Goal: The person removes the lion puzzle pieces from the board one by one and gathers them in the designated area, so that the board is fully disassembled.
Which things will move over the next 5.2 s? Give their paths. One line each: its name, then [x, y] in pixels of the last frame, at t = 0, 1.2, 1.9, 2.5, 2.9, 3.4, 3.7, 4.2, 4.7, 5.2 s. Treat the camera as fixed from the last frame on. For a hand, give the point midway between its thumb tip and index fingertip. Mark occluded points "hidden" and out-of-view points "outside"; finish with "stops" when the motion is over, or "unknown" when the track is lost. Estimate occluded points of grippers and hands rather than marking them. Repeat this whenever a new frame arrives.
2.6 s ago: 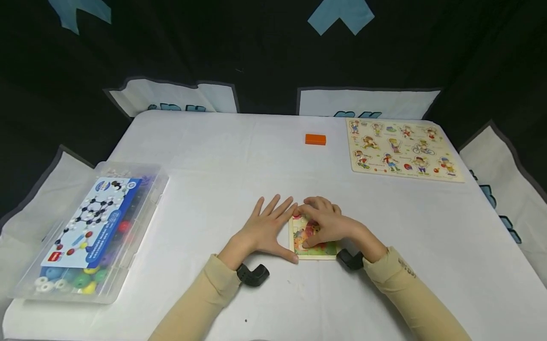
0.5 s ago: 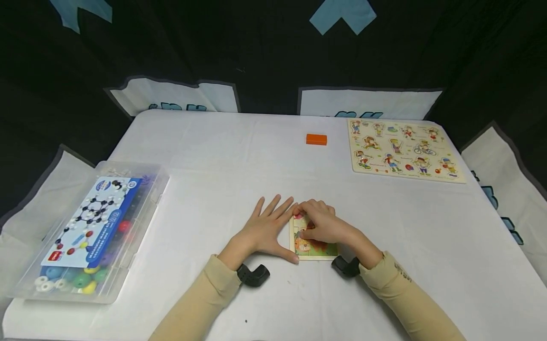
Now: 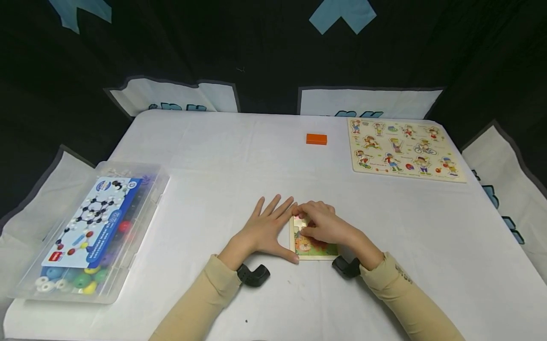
cream corner puzzle piece with red logo: [300, 218] [301, 218] [305, 217] [353, 197] stops
puzzle piece with top of lion mane: hidden hidden hidden [315, 220] [315, 220] [315, 221] [314, 221] [314, 222] [315, 220] [327, 210]
right hand: [290, 222] [289, 220] [298, 213] [344, 198] [343, 193] [301, 223] [301, 226] [301, 226] [305, 221] [316, 213]

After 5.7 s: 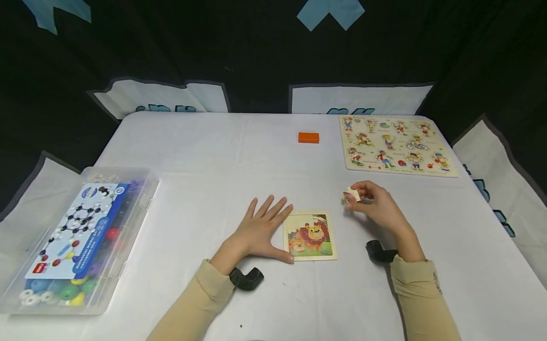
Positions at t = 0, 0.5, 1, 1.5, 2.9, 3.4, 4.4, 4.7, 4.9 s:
puzzle piece with top of lion mane: [353, 194] [375, 198] stops
corner puzzle piece with mane and treetop: [321, 221] [321, 221] [321, 221] [321, 221] [320, 222] [319, 220] [366, 199] [396, 201] [403, 204]
right hand: [342, 197] [364, 197] [338, 200] [309, 227] [313, 222] [311, 219] [359, 202] [389, 202] [395, 204]

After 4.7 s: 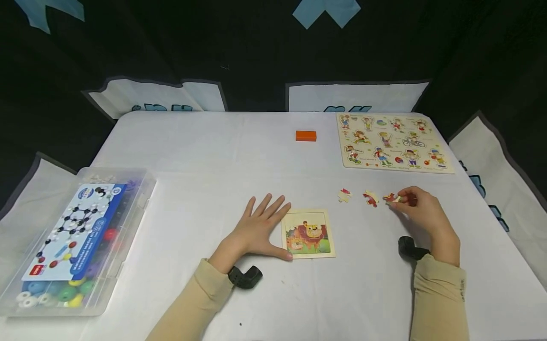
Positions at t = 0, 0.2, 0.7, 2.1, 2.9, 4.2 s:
puzzle piece with cub ears and foliage: [293, 233] [293, 233] [293, 233] [295, 232] [299, 229] [350, 218]
right hand: [386, 199] [392, 201] [345, 200] [289, 232] [293, 229] [347, 212]

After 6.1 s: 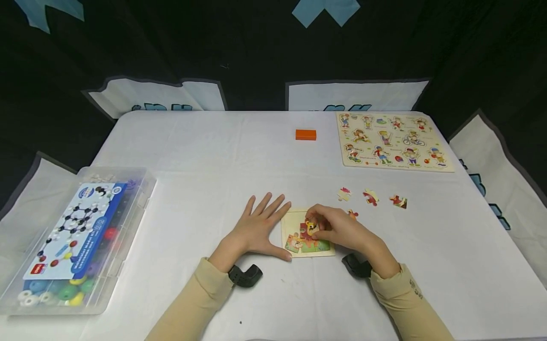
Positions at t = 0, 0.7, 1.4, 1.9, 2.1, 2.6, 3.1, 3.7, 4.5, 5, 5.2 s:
puzzle piece with lion face: [310, 229] [314, 225] [321, 228] [373, 220] [378, 222] stops
puzzle piece with lion cheek and tree trunk: [320, 230] [320, 230] [320, 230] [320, 230] [320, 230] [320, 230] [319, 230] [320, 230] [368, 212] [407, 223] [407, 224]
right hand: [301, 228] [306, 223] [322, 222] [373, 214] [378, 218] [355, 214] [313, 228] [313, 230] [362, 206] [399, 215] [398, 213]

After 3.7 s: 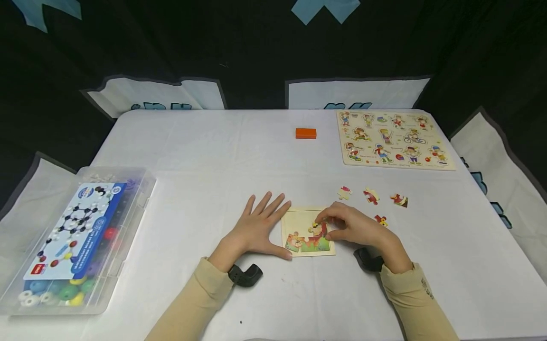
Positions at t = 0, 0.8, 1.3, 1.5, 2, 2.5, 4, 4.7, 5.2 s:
puzzle piece with lion cheek and tree trunk: [320, 229] [368, 211] [408, 222] stops
corner puzzle piece with lion cub: [293, 243] [293, 243] [293, 243] [293, 243] [293, 243] [293, 243] [298, 252] [351, 238] [354, 244]
right hand: [313, 229] [362, 205] [400, 214] [398, 212] [343, 215] [290, 241] [296, 249] [347, 237] [347, 240]

